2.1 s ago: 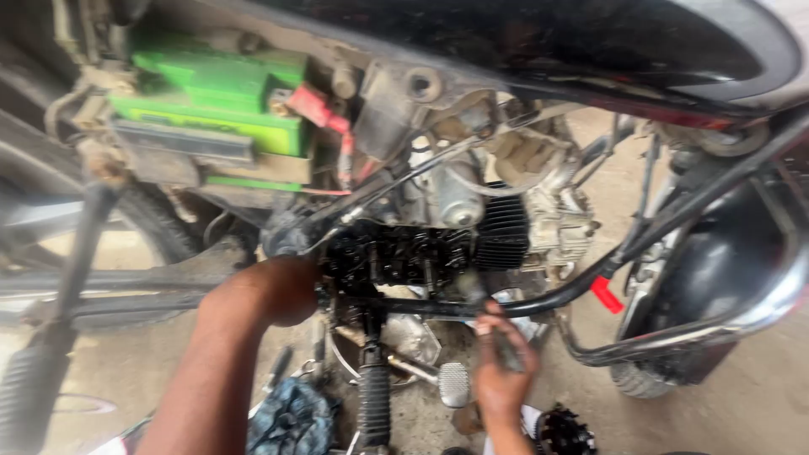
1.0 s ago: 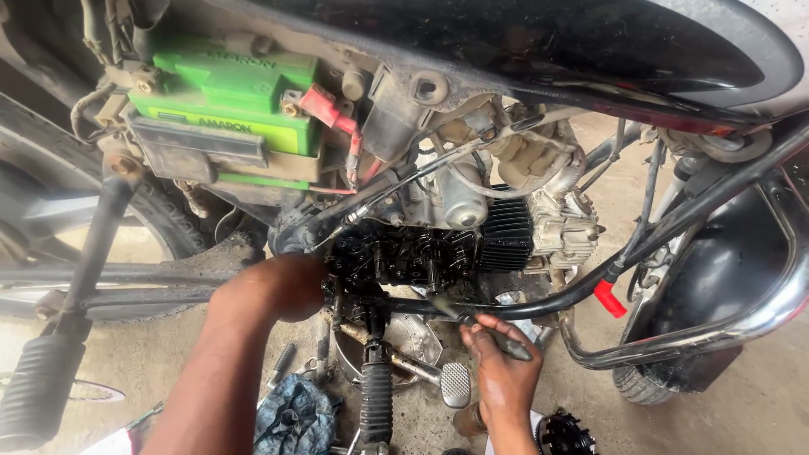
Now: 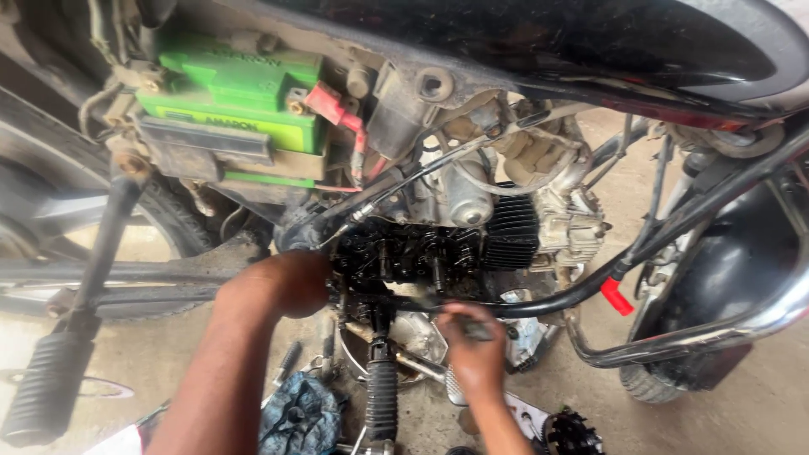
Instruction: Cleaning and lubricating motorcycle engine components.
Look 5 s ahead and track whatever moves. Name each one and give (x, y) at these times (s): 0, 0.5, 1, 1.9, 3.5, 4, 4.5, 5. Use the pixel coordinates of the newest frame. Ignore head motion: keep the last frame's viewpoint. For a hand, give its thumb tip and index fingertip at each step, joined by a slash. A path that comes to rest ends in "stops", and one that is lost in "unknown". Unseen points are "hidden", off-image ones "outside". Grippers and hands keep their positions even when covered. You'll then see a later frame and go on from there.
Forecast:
dark-handled paintbrush: (463, 324) (422, 318) (435, 295) (441, 271) (396, 258) (385, 261) (347, 257) (358, 268)
left hand: (305, 289)/(322, 279) (308, 286)/(323, 285) (312, 282)/(319, 280) (317, 283)/(324, 286) (385, 298)/(385, 292) (358, 308)/(358, 291) (346, 305)/(346, 303) (351, 307)/(349, 310)
right hand: (442, 319)/(445, 311) (414, 323)/(407, 315) (428, 311)/(425, 296) (427, 285)/(418, 271) unknown

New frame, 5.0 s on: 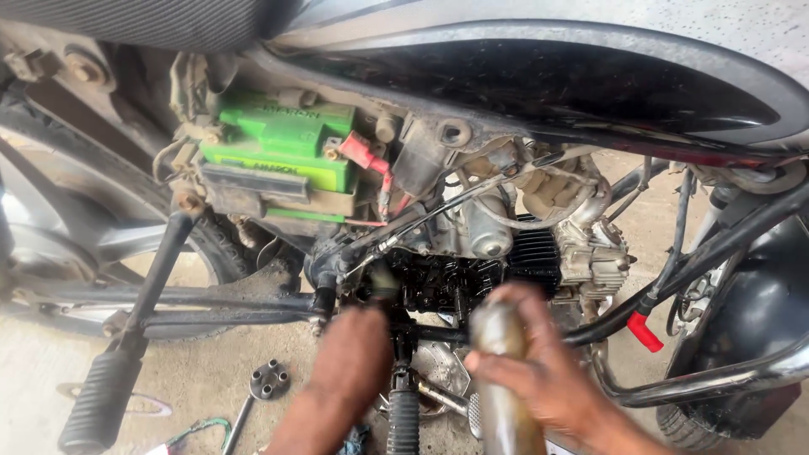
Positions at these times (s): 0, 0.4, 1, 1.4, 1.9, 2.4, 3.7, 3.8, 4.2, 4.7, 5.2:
dark-handled paintbrush: (377, 301) (352, 293) (367, 319) (386, 322) (377, 309) (413, 291) (439, 327) (431, 318) (449, 334) (412, 323) (421, 322)
plastic squeeze bottle of amber fluid: (506, 379) (517, 395) (495, 422) (479, 428) (506, 422) (496, 413) (546, 420) (551, 425) (538, 430) stops
left hand: (371, 339)/(369, 342) (349, 332)/(351, 340) (363, 360)/(363, 357) (369, 356)/(373, 353) (368, 343)/(370, 346) (391, 326)/(401, 318) (443, 357)/(444, 358) (431, 354)/(434, 361) (438, 368)/(442, 364) (424, 353)/(428, 356) (422, 353)/(427, 352)
right hand: (478, 364)/(493, 298) (486, 381)/(466, 333) (472, 430)/(453, 375) (457, 439)/(455, 376) (477, 415)/(467, 364) (460, 409)/(476, 348) (510, 393)/(514, 353) (516, 400)/(512, 361) (505, 407)/(504, 364) (498, 410)/(494, 370) (491, 406)/(500, 358)

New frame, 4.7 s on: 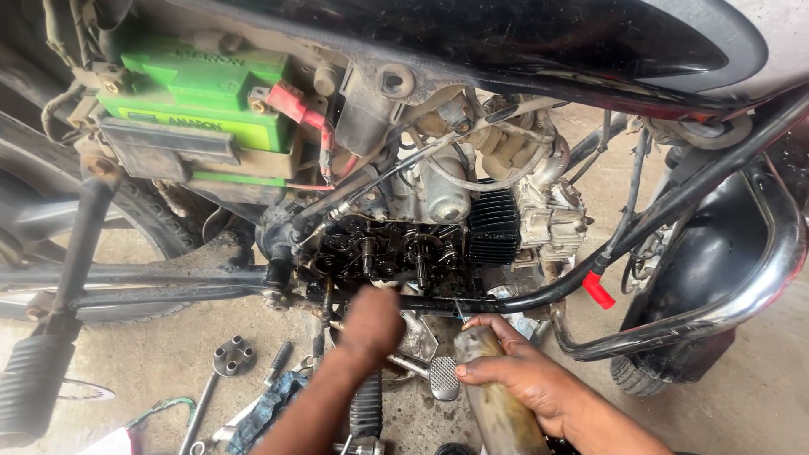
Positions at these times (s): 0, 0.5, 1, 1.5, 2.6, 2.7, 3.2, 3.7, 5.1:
dark-handled paintbrush: (383, 288) (390, 287) (401, 253) (446, 281) (312, 236) (308, 246) (337, 253) (360, 253) (373, 268)
plastic squeeze bottle of amber fluid: (498, 392) (497, 391) (514, 380) (502, 367) (468, 360) (452, 359) (459, 364) (452, 367) (497, 384)
left hand: (396, 318)/(400, 321) (391, 318)/(397, 316) (379, 290)/(379, 295) (443, 321)/(440, 316) (328, 281)/(326, 281) (311, 287)/(312, 287) (336, 296)/(334, 290) (375, 299)/(378, 294) (367, 302)/(372, 289)
right hand: (462, 371)/(462, 332) (455, 367)/(469, 320) (485, 352)/(478, 313) (468, 340)/(490, 300) (441, 369)/(454, 309) (424, 371)/(434, 312) (422, 363)/(423, 310) (417, 372)/(441, 309) (491, 363)/(489, 355)

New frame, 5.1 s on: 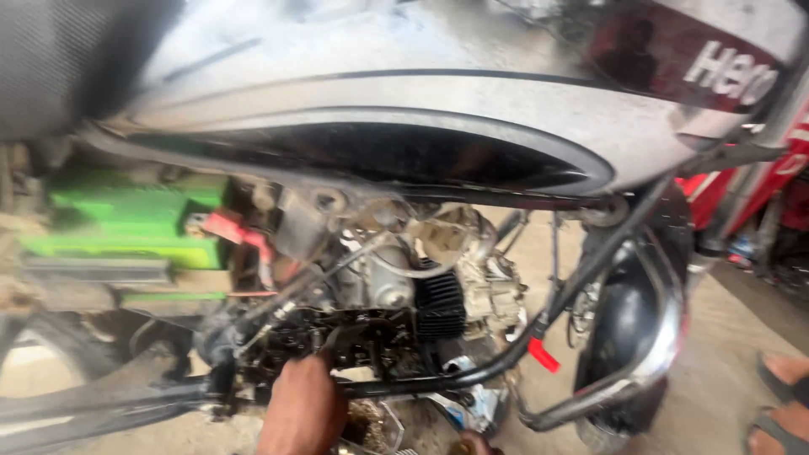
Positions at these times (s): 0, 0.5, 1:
dark-handled paintbrush: (327, 350) (344, 350) (339, 348)
plastic squeeze bottle of amber fluid: (468, 446) (478, 454) outside
left hand: (324, 387)/(328, 372) (340, 395)/(339, 388) (345, 381)/(345, 365)

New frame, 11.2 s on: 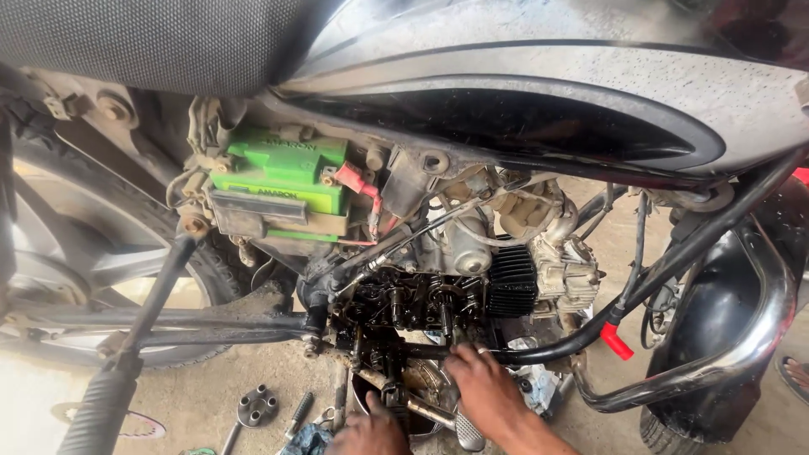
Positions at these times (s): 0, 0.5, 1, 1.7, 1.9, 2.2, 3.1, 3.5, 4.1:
dark-handled paintbrush: (464, 348) (486, 349) (498, 355) (507, 315) (494, 316) (482, 314) (409, 315) (409, 304) (413, 307)
right hand: (467, 383)/(449, 361) (469, 350)/(475, 336) (472, 354)/(474, 350) (490, 315)/(492, 316) (483, 313)/(487, 307) (472, 307)/(478, 306) (393, 311)/(401, 305) (398, 305)/(405, 295) (412, 308)/(417, 301)

